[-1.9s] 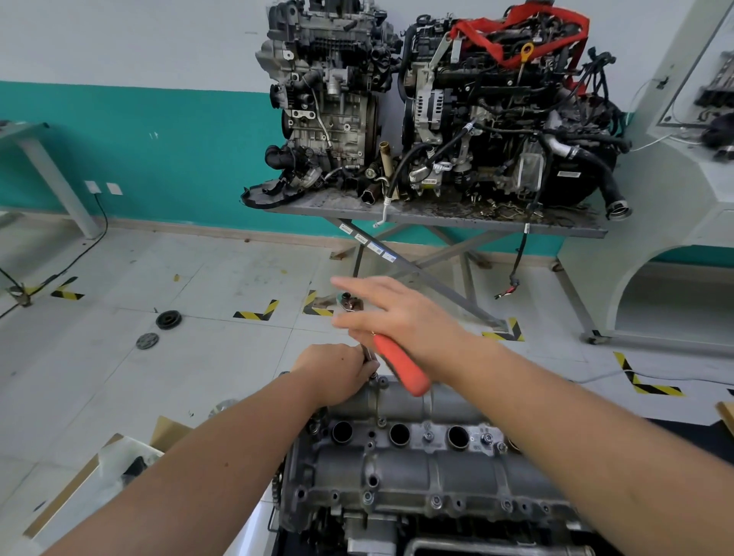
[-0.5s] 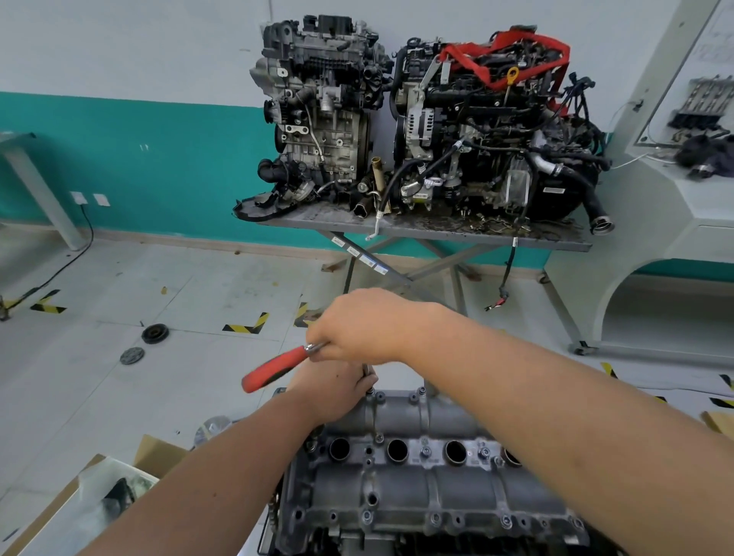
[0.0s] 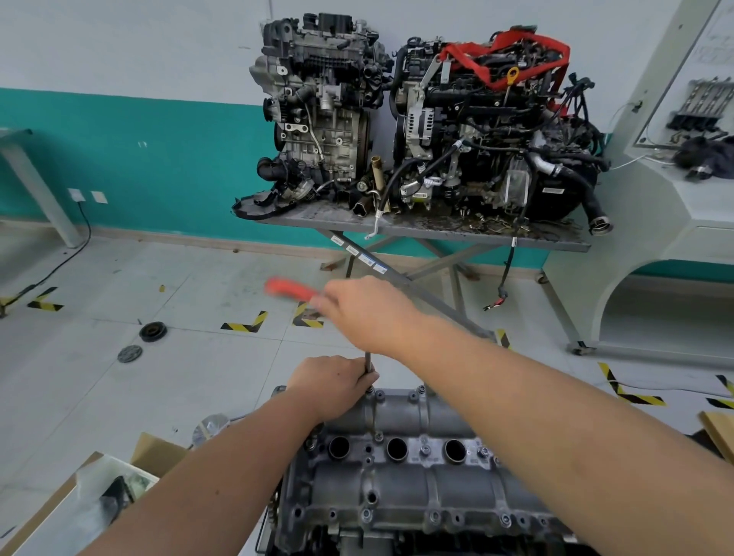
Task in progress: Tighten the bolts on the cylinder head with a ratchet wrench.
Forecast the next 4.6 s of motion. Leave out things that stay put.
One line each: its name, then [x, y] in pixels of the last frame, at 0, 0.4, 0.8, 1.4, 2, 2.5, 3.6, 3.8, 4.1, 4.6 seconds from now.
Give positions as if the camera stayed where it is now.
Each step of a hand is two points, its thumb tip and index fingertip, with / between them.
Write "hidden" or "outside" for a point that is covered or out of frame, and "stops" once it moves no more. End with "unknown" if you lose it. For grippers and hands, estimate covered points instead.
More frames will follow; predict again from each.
red-handled ratchet wrench with extension bar: [312, 296] [344, 276] [316, 349] [412, 305] [375, 359] [314, 348] [296, 349] [319, 293] [347, 274] [372, 271]
left hand: [372, 369]/[355, 378] [375, 369]/[355, 381] [374, 369]/[367, 366] [375, 370]/[353, 384] [355, 374]/[343, 386] [364, 364]/[358, 375] [369, 362]/[361, 367] [374, 370]/[358, 379] stops
right hand: [311, 302]/[333, 313] [341, 274]/[342, 290] [309, 346]/[340, 337] [380, 275]/[389, 285] [367, 337]/[359, 339] [332, 323]/[340, 335] [294, 346]/[319, 342] [322, 286]/[337, 306] [345, 273]/[346, 293] [360, 270]/[351, 291]

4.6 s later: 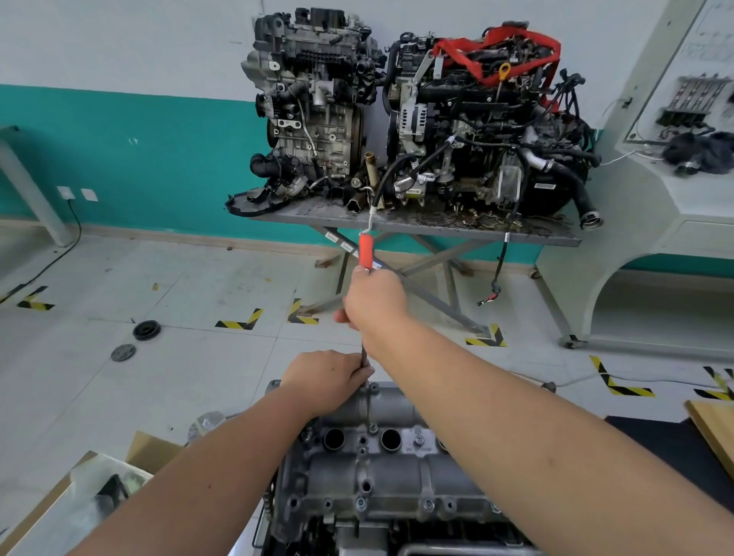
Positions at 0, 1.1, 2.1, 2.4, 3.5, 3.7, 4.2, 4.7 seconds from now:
red-handled ratchet wrench with extension bar: [366, 265] [303, 331] [298, 338] [319, 281] [331, 356] [324, 328] [322, 332] [371, 262]
left hand: [368, 364]/[350, 375] [367, 363]/[356, 366] [367, 363]/[358, 362] [368, 363]/[354, 372] [369, 361]/[362, 361] [367, 362]/[353, 372] [370, 364]/[358, 368] [368, 362]/[351, 375]
right hand: [353, 264]/[345, 284] [303, 327]/[334, 328] [295, 339]/[325, 333] [318, 275]/[340, 302] [328, 344]/[338, 336] [329, 315]/[343, 319] [305, 345]/[338, 338] [350, 267]/[344, 277]

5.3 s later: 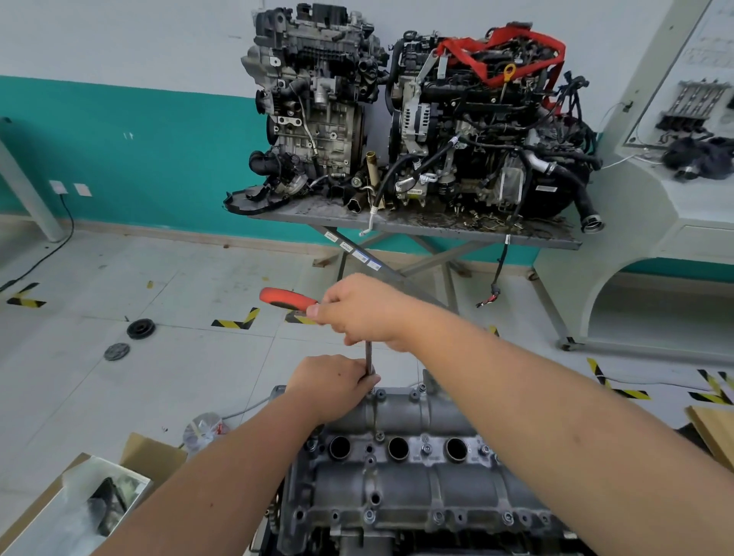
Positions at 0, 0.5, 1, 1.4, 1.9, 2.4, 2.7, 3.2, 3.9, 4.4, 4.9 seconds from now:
red-handled ratchet wrench with extension bar: [312, 306] [321, 288] [313, 330] [313, 319] [313, 332] [309, 322] [310, 324] [308, 330] [333, 333] [377, 369] [380, 375]
left hand: [376, 370]/[364, 374] [374, 368]/[357, 381] [375, 369]/[361, 370] [375, 367]/[358, 373] [373, 370]/[356, 379] [372, 374]/[363, 384] [376, 367]/[374, 385] [371, 374]/[368, 387] [419, 385]/[400, 410] [449, 427]/[429, 441] [447, 426]/[429, 436]
right hand: [305, 310]/[320, 328] [319, 287]/[331, 310] [305, 336]/[337, 331] [303, 327]/[337, 318] [344, 317]/[353, 318] [347, 310]/[348, 311] [358, 311]/[354, 315] [359, 312]/[347, 321] [374, 318]/[373, 318] [413, 362]/[408, 361] [415, 367]/[410, 369]

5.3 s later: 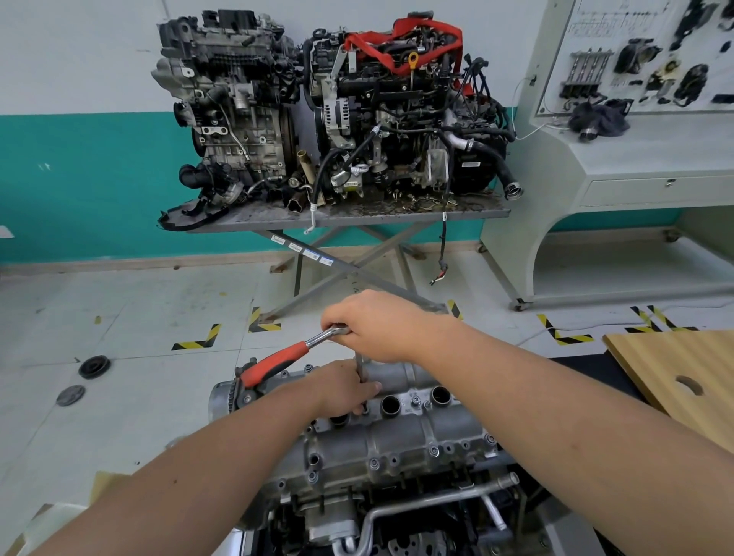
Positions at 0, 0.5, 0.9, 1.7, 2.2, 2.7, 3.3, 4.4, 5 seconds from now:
red-handled ratchet wrench with extension bar: [305, 346] [309, 352] [312, 349] [310, 347] [307, 347] [303, 338] [406, 313] [391, 311] [307, 356]
left hand: [376, 382]/[361, 395] [377, 390]/[360, 412] [380, 388]/[364, 408] [378, 384]/[363, 399] [374, 383]/[360, 396] [378, 389]/[354, 403] [375, 392]/[350, 412] [361, 390]/[349, 403] [362, 390]/[352, 401]
right hand: [328, 331]/[324, 333] [333, 337]/[333, 341] [337, 336]/[337, 340] [332, 332]/[330, 336] [328, 332]/[328, 334] [318, 341]/[351, 352] [357, 299]/[358, 314] [339, 313]/[346, 313] [316, 351]/[304, 323]

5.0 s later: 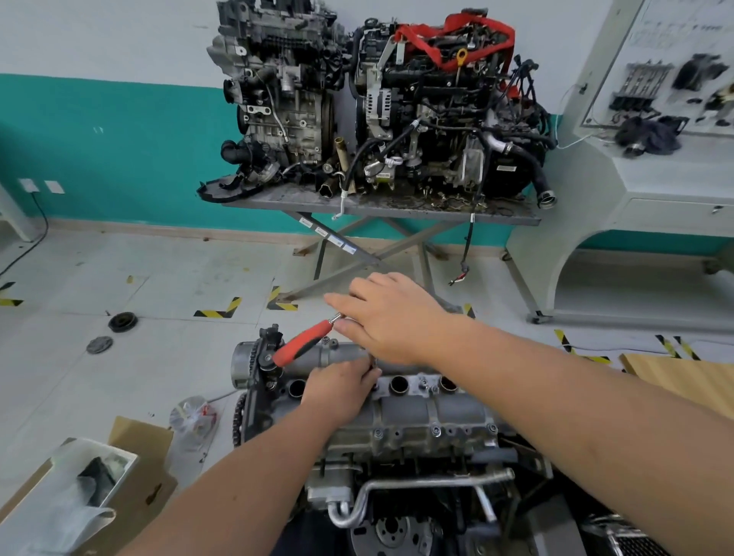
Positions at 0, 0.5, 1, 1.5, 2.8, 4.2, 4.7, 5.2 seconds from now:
red-handled ratchet wrench with extension bar: [328, 326] [419, 290] [355, 328] [326, 296] [333, 290] [356, 283] [358, 332] [324, 321]
right hand: [339, 317]/[330, 293] [367, 285]/[377, 286] [368, 308]/[351, 294] [343, 291]/[354, 298] [351, 291]/[358, 299] [354, 304]/[350, 309] [371, 318]/[353, 303] [336, 315]/[329, 282]

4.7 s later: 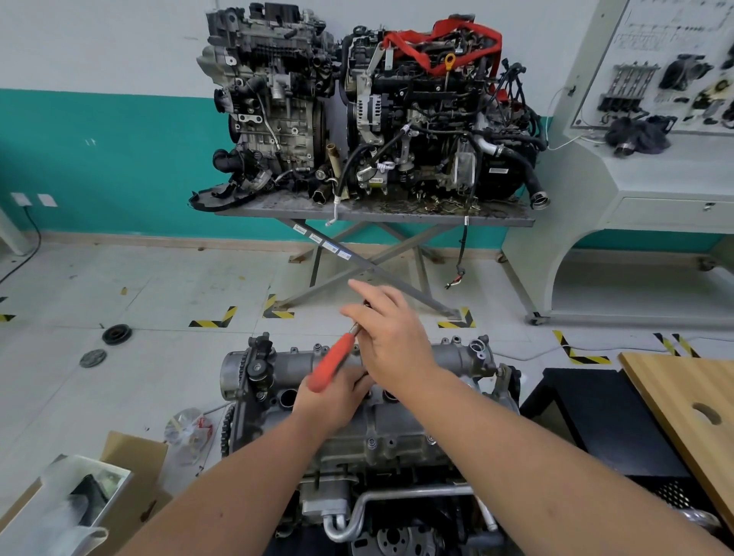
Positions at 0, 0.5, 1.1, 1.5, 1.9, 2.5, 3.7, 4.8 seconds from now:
red-handled ratchet wrench with extension bar: [349, 338] [314, 327] [415, 303] [347, 336] [325, 299] [357, 342] [340, 350] [309, 345]
left hand: [366, 373]/[358, 393] [369, 368]/[359, 386] [371, 370]/[352, 393] [369, 371]/[358, 382] [374, 373]/[357, 394] [363, 370]/[358, 376] [358, 370]/[358, 371] [374, 375]/[358, 390]
right hand: [361, 323]/[342, 308] [325, 321]/[317, 287] [372, 289]/[374, 288] [359, 321]/[346, 304] [337, 301]/[344, 317] [354, 324]/[339, 312] [346, 330]/[329, 316] [317, 341]/[341, 344]

